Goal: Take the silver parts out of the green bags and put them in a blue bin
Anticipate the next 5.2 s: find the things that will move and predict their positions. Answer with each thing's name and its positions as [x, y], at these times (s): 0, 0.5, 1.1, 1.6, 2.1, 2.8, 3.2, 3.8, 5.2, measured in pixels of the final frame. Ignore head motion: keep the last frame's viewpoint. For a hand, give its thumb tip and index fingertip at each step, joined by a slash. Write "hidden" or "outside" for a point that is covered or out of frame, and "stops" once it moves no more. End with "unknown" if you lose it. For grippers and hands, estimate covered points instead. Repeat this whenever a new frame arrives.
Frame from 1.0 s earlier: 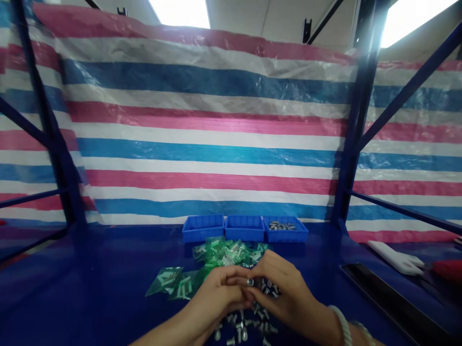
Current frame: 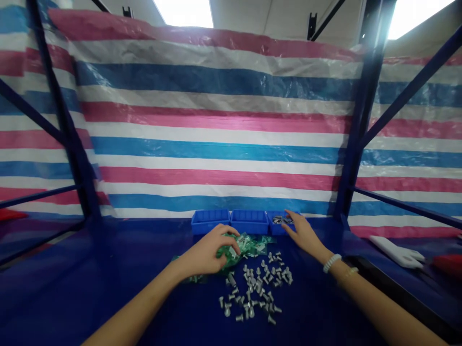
silver bolt: hidden [235, 281] [255, 252] [259, 250] [260, 250] hidden hidden hidden hidden
left hand: [218, 257]/[241, 257] [230, 281]/[241, 284] [248, 258]/[255, 256] [250, 263]/[257, 253] [249, 267]/[251, 240] [227, 245]/[241, 235] [220, 235]/[229, 227] [259, 320]/[241, 269] [227, 279]/[236, 270]
right hand: [284, 221]/[283, 210] [275, 232]/[270, 225] [257, 249]/[256, 248] [263, 256]/[260, 251] [265, 254]/[265, 251] [288, 224]/[287, 215] [306, 282]/[302, 267] [258, 280]/[266, 254] [259, 259]/[253, 257]

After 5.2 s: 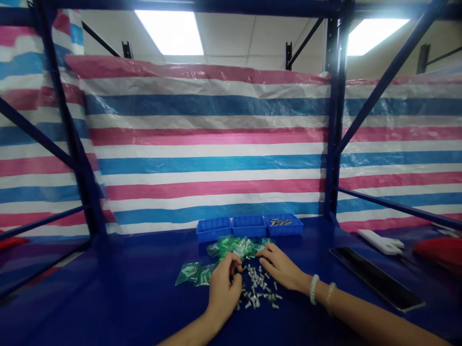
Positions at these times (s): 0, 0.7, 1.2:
left hand: [234, 278]/[242, 270] [217, 230]/[224, 224] [211, 236]/[224, 232]
right hand: [261, 259]/[255, 258] [276, 226]/[267, 219] [274, 234]/[262, 227]

